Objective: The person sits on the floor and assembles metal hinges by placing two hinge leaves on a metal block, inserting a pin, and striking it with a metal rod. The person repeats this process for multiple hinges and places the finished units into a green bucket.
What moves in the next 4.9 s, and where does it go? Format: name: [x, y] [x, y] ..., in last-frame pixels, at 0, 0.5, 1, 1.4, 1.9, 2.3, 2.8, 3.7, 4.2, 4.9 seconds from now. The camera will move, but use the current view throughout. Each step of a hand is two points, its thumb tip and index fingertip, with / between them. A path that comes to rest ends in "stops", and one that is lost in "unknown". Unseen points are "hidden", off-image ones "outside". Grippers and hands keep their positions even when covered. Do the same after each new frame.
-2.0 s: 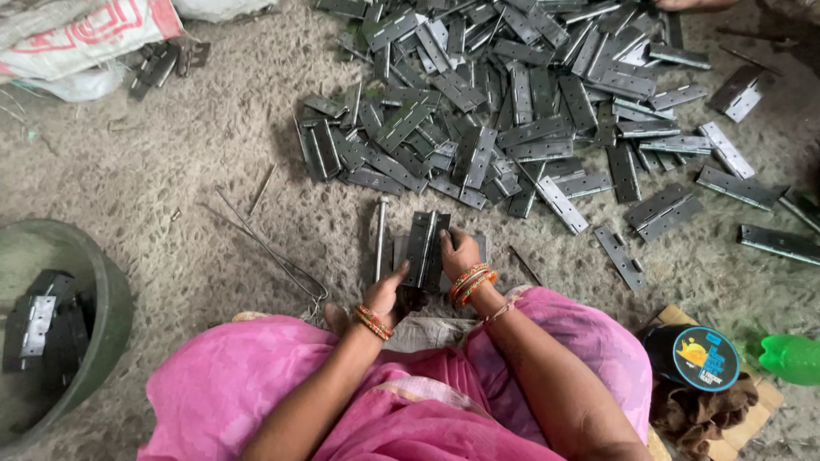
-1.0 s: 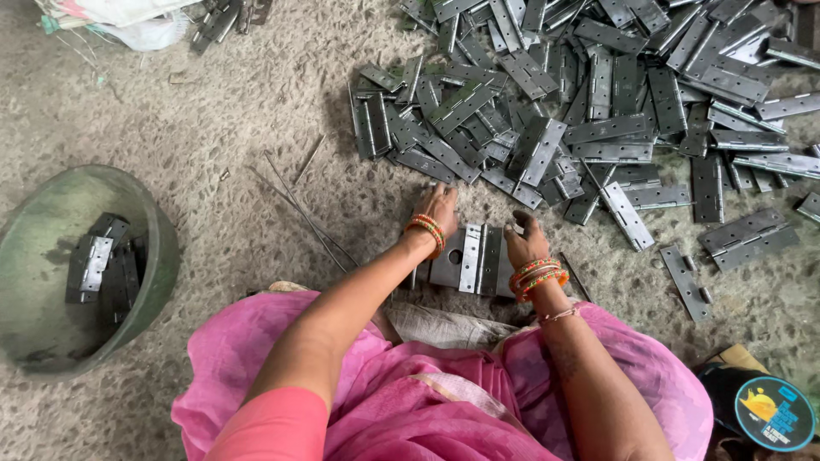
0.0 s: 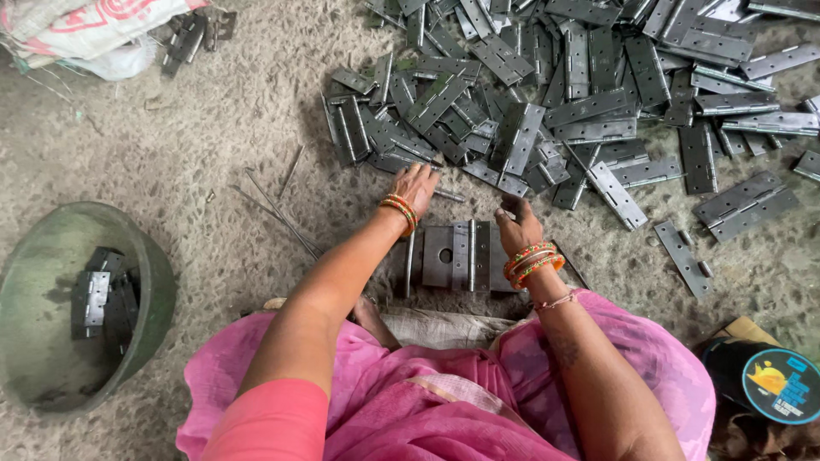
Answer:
steel hinge: [436, 190] [445, 194] [440, 188] [436, 236] [474, 240] [468, 249] [470, 254] [493, 261] stops
steel hinge: [391, 163] [391, 163] [391, 163] [391, 163] [391, 163] [391, 163] [391, 163] [396, 165] [401, 184] [442, 237]
left hand: [430, 182]/[438, 173] [446, 178]/[452, 172] [433, 200]/[426, 181] [423, 248]/[424, 232] [471, 245]/[458, 225] [463, 233]/[447, 222] [464, 260]/[448, 240] [415, 177]/[424, 149] [427, 192]/[418, 171] [442, 231]/[432, 206]
right hand: [497, 207]/[507, 193] [502, 201]/[509, 189] [502, 202]/[509, 189] [494, 207]/[503, 196] [466, 221]/[483, 214] [475, 229]/[476, 208] [484, 227]/[491, 211] [493, 216]/[503, 202] [493, 215]/[499, 202] [491, 216]/[496, 204]

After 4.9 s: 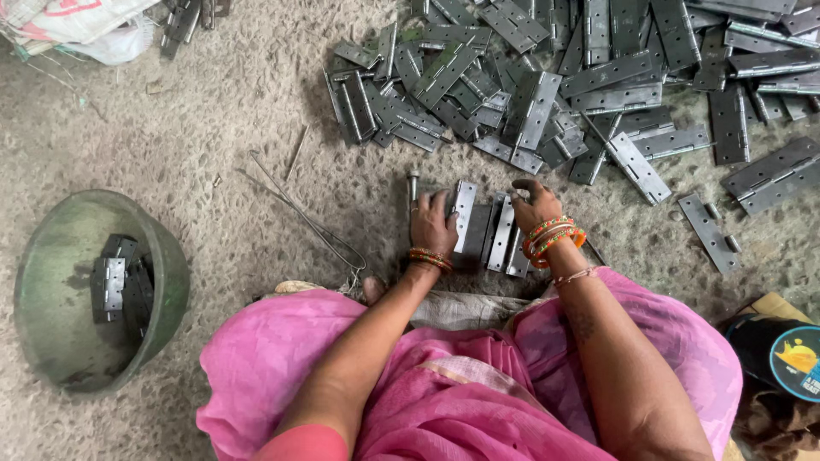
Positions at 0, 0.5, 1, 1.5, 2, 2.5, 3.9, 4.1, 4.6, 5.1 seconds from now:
steel hinge: [459, 215] [460, 209] [454, 216] [513, 229] [513, 230] [513, 230] [513, 230] hidden hidden hidden
steel hinge: [355, 106] [355, 106] [355, 106] [355, 106] [355, 106] [354, 94] [422, 203] [507, 228] [514, 232] [514, 232]
left hand: [458, 210]/[448, 184] [457, 223]/[446, 202] [449, 207]/[442, 198] [502, 237]/[496, 217] [370, 132]/[343, 127] [380, 103]/[325, 94] [429, 207]/[430, 199] [499, 248]/[489, 226] [427, 187]/[415, 179] [394, 169]/[389, 167]
right hand: [509, 193]/[514, 180] [511, 190]/[516, 179] [520, 188]/[530, 177] [528, 170]/[538, 177] [527, 166]/[532, 172] [524, 165]/[531, 170] [526, 161]/[530, 173] [530, 160]/[538, 172] [542, 160]/[540, 172] [548, 168]/[547, 180]

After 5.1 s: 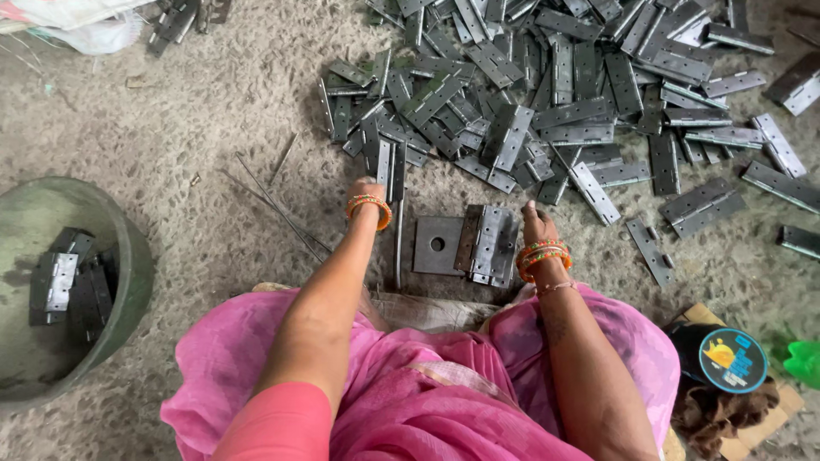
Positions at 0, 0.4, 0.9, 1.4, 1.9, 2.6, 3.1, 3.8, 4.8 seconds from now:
steel hinge: [389, 172] [447, 216] [490, 241] [490, 241] [490, 241] [490, 241] hidden hidden hidden
steel hinge: [372, 143] [372, 143] [372, 143] [373, 139] [366, 181] [451, 218] [483, 244] hidden hidden
left hand: [385, 180]/[380, 178] [441, 222]/[440, 220] [436, 217]/[435, 213] [390, 156]/[360, 140] [369, 183]/[369, 188] [449, 232]/[450, 222] [474, 256]/[466, 240] [492, 250]/[472, 228] [480, 242]/[440, 207]
right hand: [526, 186]/[523, 199] [526, 204]/[524, 218] [522, 211]/[526, 218] [514, 215]/[529, 210] [515, 213]/[521, 211] [515, 213]/[517, 210] [490, 241]/[520, 222] [491, 225]/[517, 247] [481, 219]/[497, 211]

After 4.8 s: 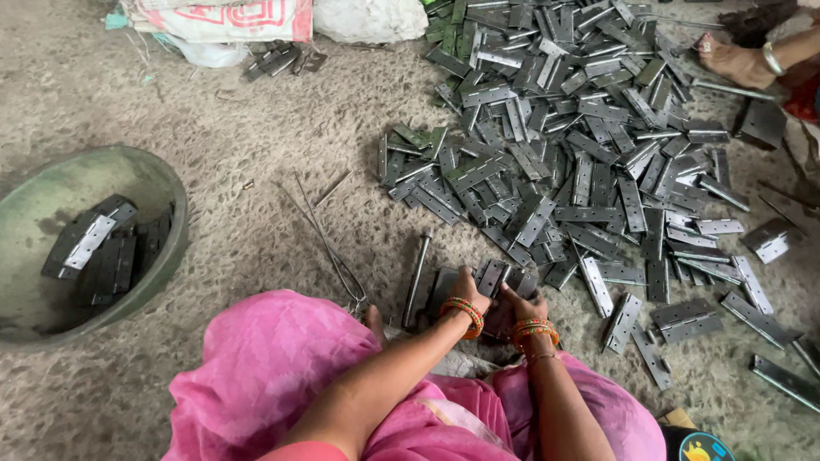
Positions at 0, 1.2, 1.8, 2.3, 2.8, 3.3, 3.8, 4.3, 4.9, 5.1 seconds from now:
metal rod with bolt head: [416, 278] [416, 278] [413, 273] [400, 273] [470, 272] [470, 303] [479, 313] [481, 290] [467, 276] [461, 278]
stack of steel hinges: [504, 295] [487, 288] [480, 295] [473, 296] stops
left hand: [495, 297]/[466, 258] [475, 293]/[475, 272] [401, 291]/[400, 279] [404, 282]/[400, 283] [441, 302]/[436, 298] [444, 325]/[445, 314] [451, 328]/[454, 312] [446, 314]/[450, 296] [437, 297]/[440, 283] [434, 295]/[438, 280]
right hand: [502, 276]/[514, 275] [474, 292]/[486, 272] [467, 293]/[485, 272] [461, 294]/[480, 277] [461, 296]/[480, 278] [463, 295]/[481, 272] [461, 293]/[477, 272] [462, 293]/[484, 269] [458, 293]/[474, 275] [458, 293]/[476, 272]

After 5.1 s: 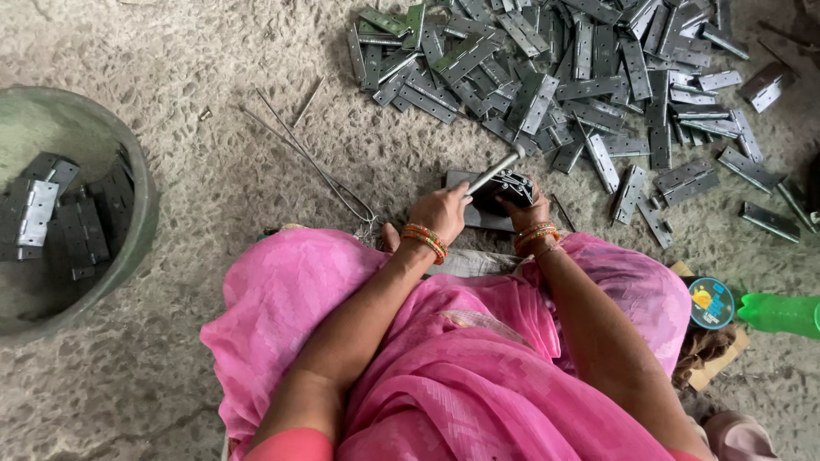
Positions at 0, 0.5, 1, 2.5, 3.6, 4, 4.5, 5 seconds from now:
metal rod with bolt head: [489, 174] [507, 185] [521, 189] [426, 170] stops
stack of steel hinges: [504, 192] [503, 189] [500, 188] [509, 188] [505, 181] [409, 130] [71, 199] [32, 224]
left hand: [467, 196]/[468, 180] [481, 209]/[481, 195] [490, 214]/[493, 194] [493, 195]/[492, 155] [500, 197]/[462, 178] [390, 153]/[383, 144] [45, 176]/[51, 171] [325, 103]/[316, 90]
right hand: [489, 190]/[505, 165] [490, 189]/[507, 164] [494, 185]/[504, 169] [499, 191]/[510, 178] [512, 183]/[512, 187] [410, 141]/[430, 122] [304, 245]/[280, 216] [462, 229]/[458, 219]

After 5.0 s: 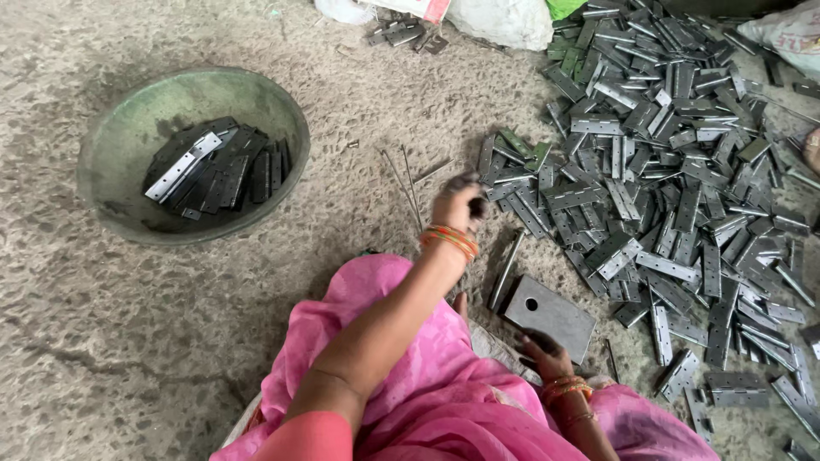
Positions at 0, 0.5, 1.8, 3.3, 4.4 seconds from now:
metal rod with bolt head: [506, 269] [516, 248] [503, 266] stops
folded steel hinge: hidden hidden [638, 303] [658, 325] [613, 320]
left hand: [478, 186]/[476, 175] [530, 258]/[531, 256] [520, 239]/[519, 233] [520, 261]/[523, 261] [514, 284]/[510, 279]
right hand: [523, 334]/[520, 324] [473, 352]/[470, 342] [497, 317]/[497, 321] [634, 335]/[655, 341] [591, 314]/[604, 310]

